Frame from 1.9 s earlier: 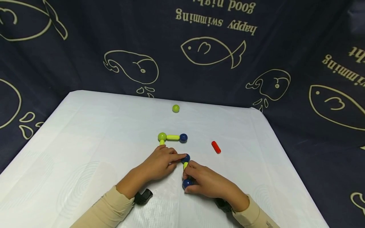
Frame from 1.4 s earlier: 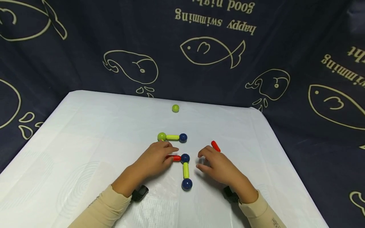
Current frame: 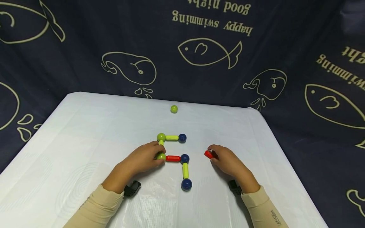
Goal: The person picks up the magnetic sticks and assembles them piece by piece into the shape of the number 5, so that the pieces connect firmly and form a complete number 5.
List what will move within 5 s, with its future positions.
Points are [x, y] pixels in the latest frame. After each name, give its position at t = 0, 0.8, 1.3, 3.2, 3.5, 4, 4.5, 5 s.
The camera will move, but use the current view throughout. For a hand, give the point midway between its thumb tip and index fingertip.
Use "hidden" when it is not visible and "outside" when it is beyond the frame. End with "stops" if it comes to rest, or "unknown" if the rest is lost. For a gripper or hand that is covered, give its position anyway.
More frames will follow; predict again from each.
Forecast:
red magnetic stick: [210, 155] [193, 161] [179, 178] [174, 185] stops
right hand: [210, 156] [192, 163] [179, 181] [175, 186] [175, 187] [175, 187] [181, 183] [183, 189]

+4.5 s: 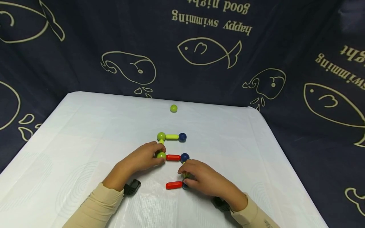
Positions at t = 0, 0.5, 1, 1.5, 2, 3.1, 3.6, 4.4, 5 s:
green magnetic ball: [173, 108] [173, 108] [173, 108] [173, 108] [173, 108] [173, 108] [175, 109] [178, 115] [171, 120]
left hand: [164, 159] [164, 159] [164, 159] [164, 159] [164, 158] [176, 109] [176, 112] [179, 116] [171, 121]

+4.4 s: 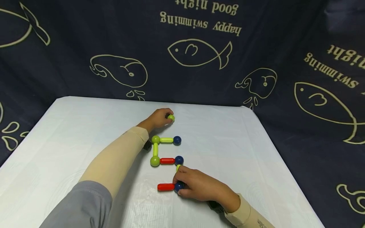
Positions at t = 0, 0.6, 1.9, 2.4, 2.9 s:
green magnetic ball: [171, 118] [163, 123] [150, 180] [151, 183] hidden
left hand: [172, 118] [164, 124] [150, 181] [152, 186] unknown

